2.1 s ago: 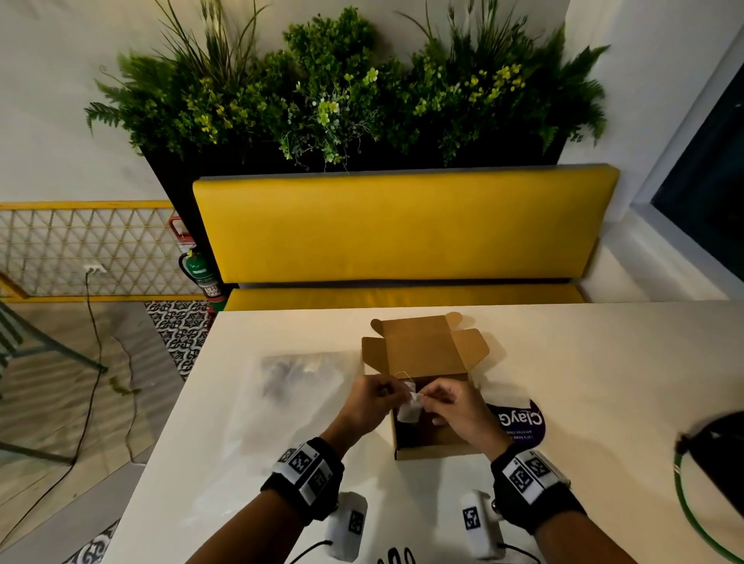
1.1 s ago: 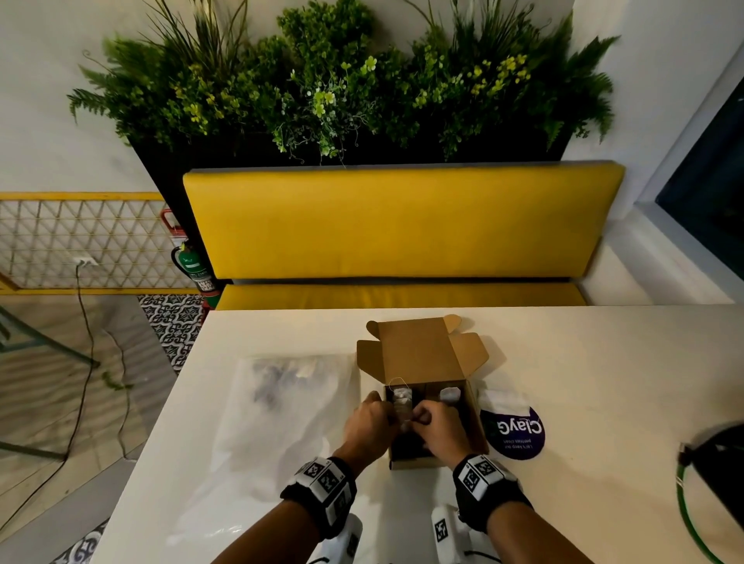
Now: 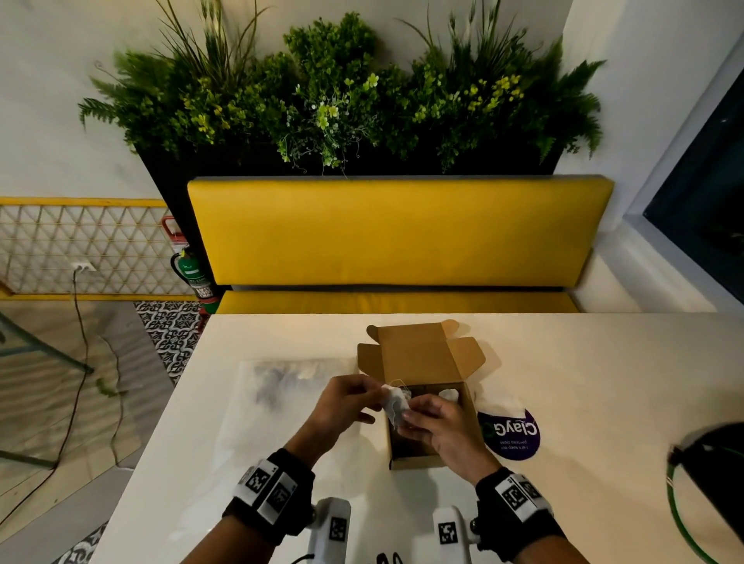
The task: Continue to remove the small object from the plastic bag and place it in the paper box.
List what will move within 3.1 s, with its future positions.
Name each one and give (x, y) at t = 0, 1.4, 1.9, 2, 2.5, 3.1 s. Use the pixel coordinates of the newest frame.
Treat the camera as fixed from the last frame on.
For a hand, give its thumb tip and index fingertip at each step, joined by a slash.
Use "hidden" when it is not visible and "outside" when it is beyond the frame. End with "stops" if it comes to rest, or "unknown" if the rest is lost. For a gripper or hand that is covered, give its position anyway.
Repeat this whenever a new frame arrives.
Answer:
small white tea bag: (396, 406) (404, 438) stops
left hand: (386, 386)/(387, 393) (405, 431)/(402, 421) (409, 425)/(399, 416) (412, 426)/(400, 418) (411, 431)/(399, 418) (403, 428)/(397, 421)
right hand: (405, 413)/(404, 407) (408, 438)/(408, 433) (415, 442)/(415, 434) (416, 442)/(416, 433) (419, 444)/(421, 438) (411, 452)/(422, 444)

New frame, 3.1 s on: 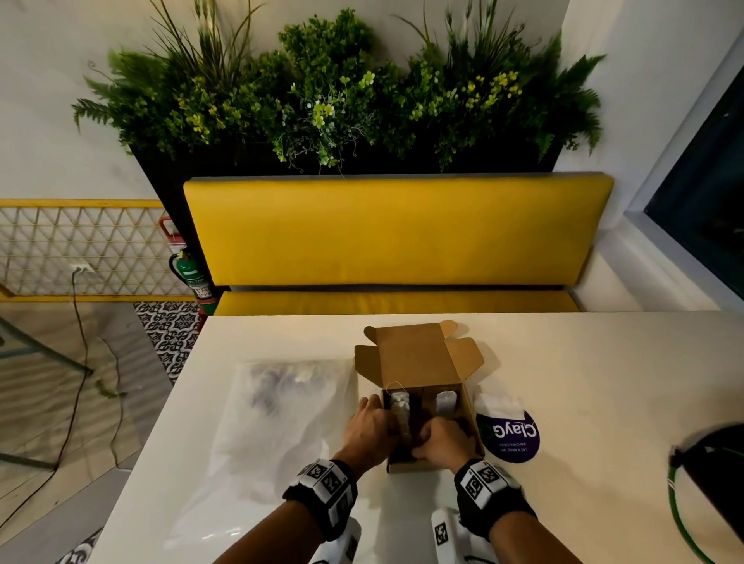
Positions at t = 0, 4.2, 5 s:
translucent plastic bag: (271, 445) (267, 420) (276, 425)
small white tea bag: (405, 440) (375, 452) (375, 452)
left hand: (401, 432)/(395, 424) (291, 446)/(294, 437) (260, 445)/(268, 458)
right hand: (409, 456)/(420, 447) (291, 415)/(290, 418) (305, 459)/(285, 435)

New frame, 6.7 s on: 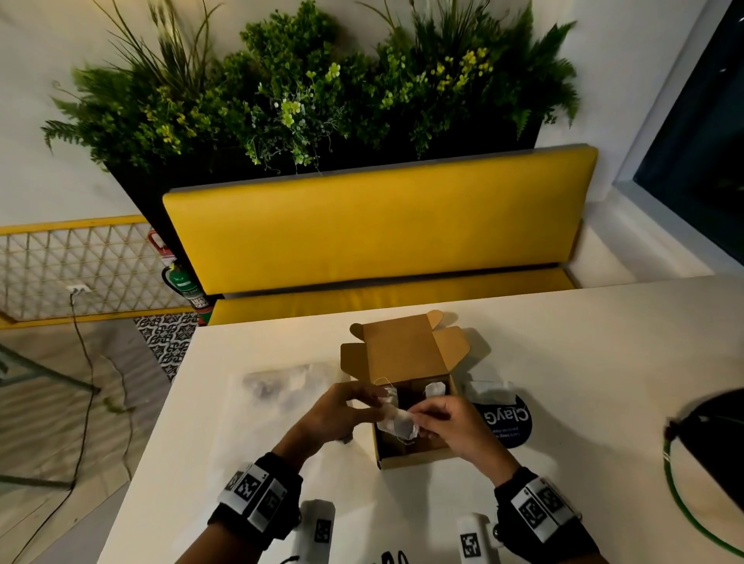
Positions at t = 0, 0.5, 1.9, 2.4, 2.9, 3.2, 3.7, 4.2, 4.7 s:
small white tea bag: (398, 423) (393, 410) (386, 415) (393, 428) (392, 442) (394, 440) (392, 437) (393, 435) (359, 428)
left hand: (384, 410)/(387, 399) (381, 407)/(385, 403) (382, 409)/(384, 400) (389, 415)/(392, 415) (390, 435)/(386, 431) (388, 431)/(385, 428) (385, 427)/(382, 425) (393, 428)/(378, 422) (333, 367)/(368, 383)
right hand: (411, 416)/(407, 412) (413, 416)/(409, 409) (397, 404)/(397, 400) (399, 418)/(397, 412) (394, 449)/(402, 441) (401, 451)/(406, 446) (396, 450)/(400, 446) (399, 443)/(400, 440) (376, 408)/(379, 413)

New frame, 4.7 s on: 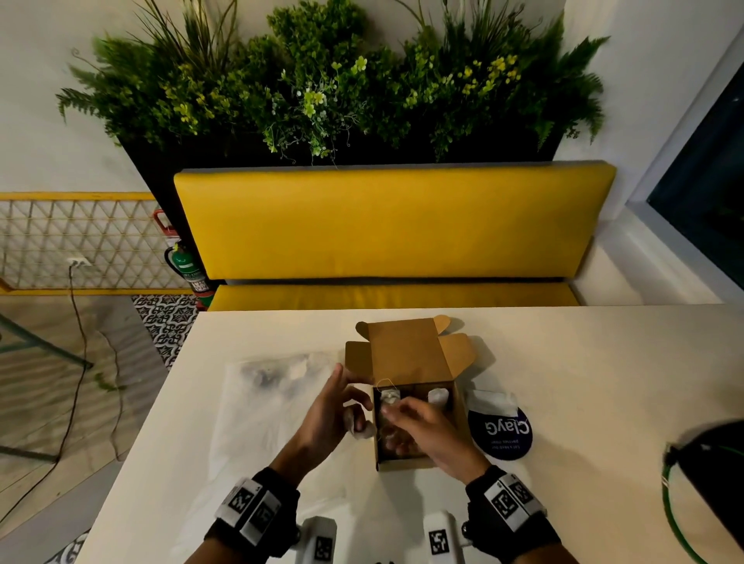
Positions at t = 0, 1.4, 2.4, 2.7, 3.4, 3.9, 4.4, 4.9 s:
small white tea bag: (364, 429) (380, 419) (397, 442) (397, 441) (397, 443) (396, 447) stops
left hand: (342, 365)/(376, 384) (376, 425)/(381, 413) (395, 437)/(395, 433) (395, 438)/(395, 431) (395, 435)/(394, 432) (392, 441)/(395, 440) (351, 410)/(361, 404) (260, 562)/(269, 541)
right hand: (382, 410)/(384, 414) (387, 405)/(387, 407) (400, 448)/(404, 444) (398, 447)/(404, 441) (407, 449)/(402, 431) (404, 448)/(403, 435) (419, 435)/(413, 425) (299, 494)/(295, 476)

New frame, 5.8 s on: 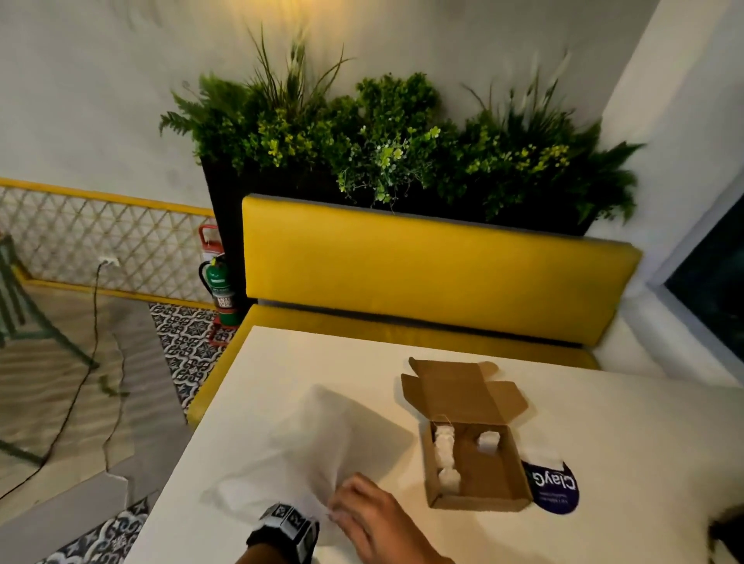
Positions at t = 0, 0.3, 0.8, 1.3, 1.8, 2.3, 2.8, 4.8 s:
translucent plastic bag: (312, 463) (326, 454) (337, 443) (335, 455) (337, 444) (339, 439) (340, 424) hidden
small white tea bag: hidden hidden hidden (351, 480) (363, 484) (368, 484) (386, 453) (435, 438)
right hand: (328, 519)/(323, 516) (344, 520)/(346, 508) (381, 458)/(374, 452) (375, 432)/(372, 433) (378, 458)/(370, 436) (369, 492)/(362, 471) (388, 456)/(382, 450) (438, 436)/(431, 431)

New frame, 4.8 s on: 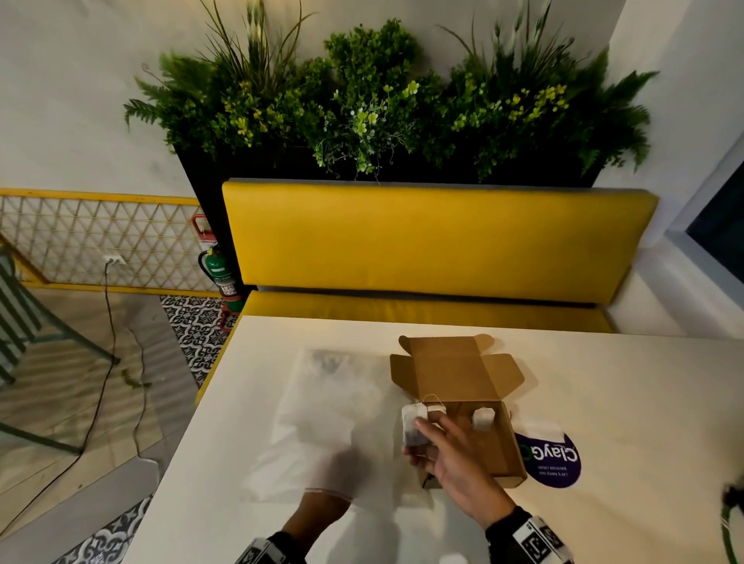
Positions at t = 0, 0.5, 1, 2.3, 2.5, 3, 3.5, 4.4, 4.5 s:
translucent plastic bag: hidden (325, 434) (318, 419) stops
small white tea bag: (414, 424) (340, 513) (346, 477) (567, 468) (546, 457) (510, 441) (489, 431) (488, 418) (487, 418)
small white tea bag: hidden hidden (263, 537) (492, 429) (493, 430) (489, 423) hidden hidden hidden
right hand: (416, 423)/(411, 417) (341, 508)/(346, 501) (340, 474)/(352, 472) (571, 469)/(576, 470) (552, 457)/(553, 457) (515, 439)/(516, 435) (493, 431)/(493, 424) (493, 423)/(495, 418) (492, 421)/(494, 416)

